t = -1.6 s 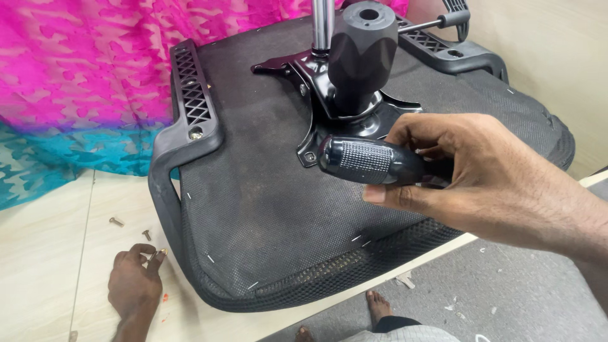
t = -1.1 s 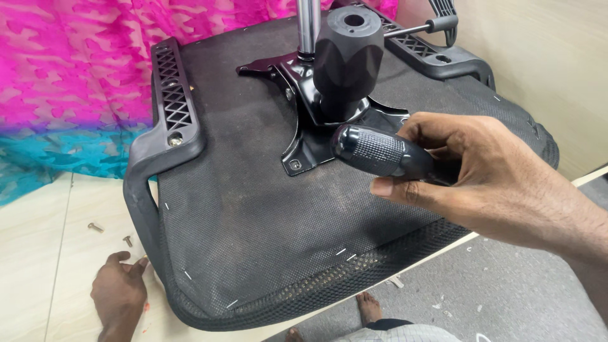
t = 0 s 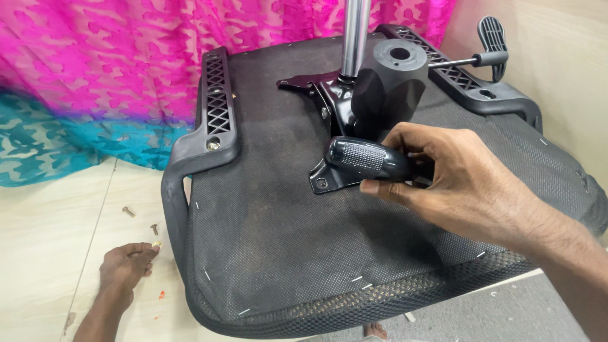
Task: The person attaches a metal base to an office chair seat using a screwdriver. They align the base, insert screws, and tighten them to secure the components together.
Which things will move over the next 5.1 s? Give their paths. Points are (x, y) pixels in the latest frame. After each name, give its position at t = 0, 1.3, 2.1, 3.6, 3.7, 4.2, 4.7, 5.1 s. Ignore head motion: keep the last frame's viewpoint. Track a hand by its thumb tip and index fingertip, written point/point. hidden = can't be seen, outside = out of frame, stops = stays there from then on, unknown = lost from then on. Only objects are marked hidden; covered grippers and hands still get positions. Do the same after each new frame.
black-handled screwdriver: (399, 166) (447, 108) (378, 148) (360, 159) (365, 174) (375, 205) (394, 183) (402, 163)
small brass washer: (157, 245) (289, 168) hidden (334, 185) stops
small metal screw: hidden hidden hidden (294, 168) (298, 169) (314, 175) (319, 185) (316, 187)
left hand: (159, 249)/(154, 253) (287, 170)/(285, 173) (360, 197)/(353, 205) (291, 154)/(303, 162) (298, 152)/(308, 160) (314, 161)/(316, 164) (323, 171)/(322, 175) (320, 172)/(321, 178)
right hand: (366, 190)/(385, 173) (396, 150)/(422, 141) (339, 190)/(352, 188) (349, 191)/(357, 174) (354, 197)/(342, 172) (383, 226)/(332, 179) (387, 207)/(369, 175) (394, 194)/(385, 161)

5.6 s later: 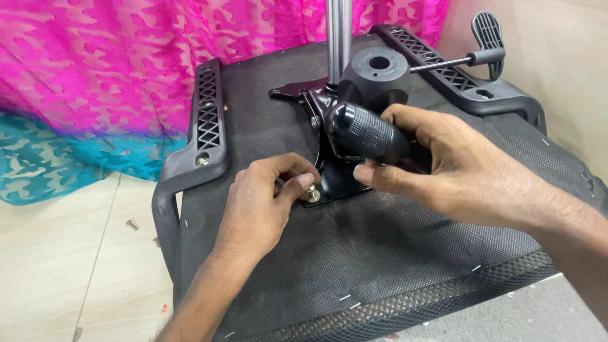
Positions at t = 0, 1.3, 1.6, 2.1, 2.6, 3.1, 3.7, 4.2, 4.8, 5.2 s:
black-handled screwdriver: (389, 144) (328, 56) (330, 44) (327, 42) (326, 48) (319, 63) (323, 68) (308, 68) (310, 80) (289, 75)
small metal screw: (311, 191) (316, 197) (319, 202) (323, 206) (326, 202) (329, 201) (327, 199) (316, 202) (322, 203) (323, 195)
left hand: (315, 176)/(317, 177) (326, 206)/(317, 192) (325, 209)/(318, 197) (333, 211)/(322, 198) (336, 209)/(326, 197) (336, 206)/(327, 196) (337, 204)/(325, 197) (323, 207)/(319, 196) (341, 216)/(315, 197) (343, 198)/(319, 192)
right hand: (362, 176)/(378, 160) (314, 79)/(313, 31) (320, 74)/(314, 38) (318, 75)/(313, 39) (319, 84)/(318, 37) (309, 100)/(315, 45) (297, 117)/(316, 66) (307, 117)/(296, 87) (285, 129)/(320, 87) (305, 111)/(300, 101)

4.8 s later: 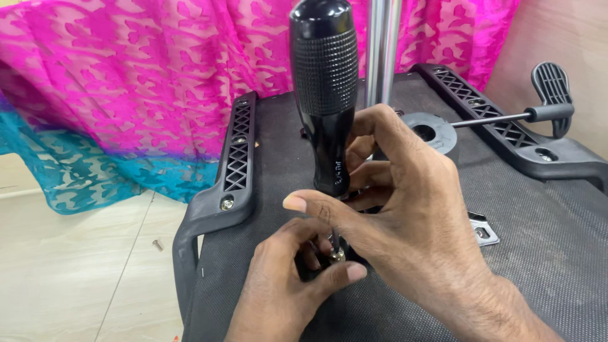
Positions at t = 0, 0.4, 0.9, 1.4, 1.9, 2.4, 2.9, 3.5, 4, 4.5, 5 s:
black-handled screwdriver: (329, 143) (306, 135) (331, 136) (324, 132) (320, 150) (314, 144) (302, 134) (326, 134) (311, 132) (323, 128) (347, 129)
left hand: (359, 276)/(333, 246) (362, 256)/(336, 245) (364, 256)/(336, 249) (355, 259)/(345, 245) (356, 255)/(339, 245) (348, 260)/(340, 245) (350, 250)/(339, 241) (357, 247)/(337, 243) (352, 254)/(343, 234) (352, 249)/(345, 232) (347, 257)/(341, 246)
right hand: (298, 198)/(340, 147) (321, 182)/(318, 156) (313, 196)/(351, 162) (334, 187)/(325, 150) (311, 216)/(321, 184) (317, 206)/(329, 156) (319, 214)/(323, 146) (321, 217)/(340, 154) (323, 223)/(331, 167) (317, 221)/(334, 180) (324, 220)/(329, 173)

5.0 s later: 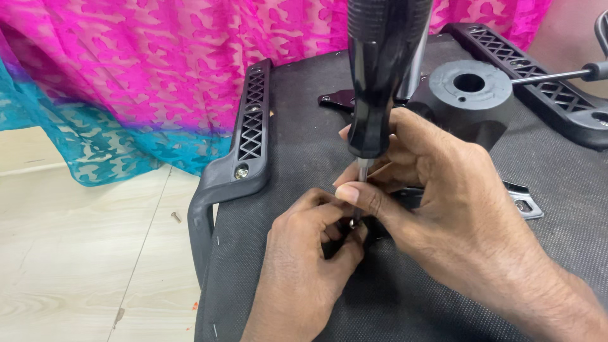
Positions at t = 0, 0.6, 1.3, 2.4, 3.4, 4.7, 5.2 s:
black-handled screwdriver: (374, 95) (336, 102) (359, 94) (334, 91) (355, 92) (359, 105) (351, 110)
left hand: (367, 235)/(361, 223) (381, 229)/(361, 204) (371, 225)/(359, 211) (369, 222)/(358, 218) (366, 241)/(352, 214) (375, 235)/(364, 221) (372, 236)/(360, 225)
right hand: (344, 194)/(351, 144) (330, 203)/(357, 135) (342, 197)/(348, 160) (344, 198)/(342, 178) (350, 197)/(352, 175) (350, 211)/(362, 195) (355, 214)/(363, 192)

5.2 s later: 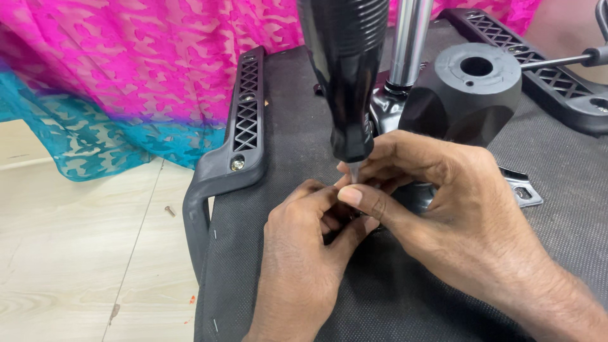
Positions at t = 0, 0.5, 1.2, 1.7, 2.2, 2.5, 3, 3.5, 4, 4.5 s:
black-handled screwdriver: (349, 95) (354, 94) (361, 89) (334, 88) (337, 101) (329, 108) (347, 96) (387, 87) (354, 86) (351, 97)
left hand: (371, 223)/(359, 213) (375, 223)/(362, 213) (382, 222)/(360, 194) (367, 219)/(359, 212) (369, 210)/(352, 205) (362, 210)/(361, 203) (362, 222)/(358, 211) (369, 206)/(357, 202) (359, 212)/(356, 214) (369, 213)/(351, 178)
right hand: (355, 200)/(361, 179) (350, 196)/(356, 181) (353, 197)/(360, 169) (354, 194)/(353, 154) (349, 197)/(359, 168) (342, 202)/(356, 191) (348, 196)/(367, 183) (349, 187)/(355, 159) (354, 185)/(361, 156) (346, 191)/(360, 166)

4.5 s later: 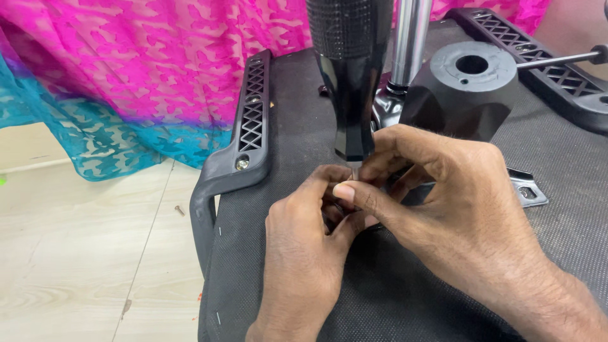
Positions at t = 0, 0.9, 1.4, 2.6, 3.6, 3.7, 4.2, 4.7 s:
black-handled screwdriver: (352, 98) (341, 111) (373, 94) (338, 95) (352, 99) (350, 99) (354, 86) (338, 90)
left hand: (372, 213)/(354, 178) (376, 212)/(352, 188) (362, 215)/(351, 210) (366, 215)/(358, 183) (372, 209)/(360, 195) (375, 197)/(373, 192) (378, 214)/(367, 208) (374, 214)/(362, 194)
right hand: (348, 190)/(362, 166) (339, 199)/(368, 186) (349, 184)/(358, 158) (352, 187)/(361, 116) (349, 189)/(366, 123) (352, 185)/(366, 116) (357, 142)/(356, 71) (319, 156)/(342, 84)

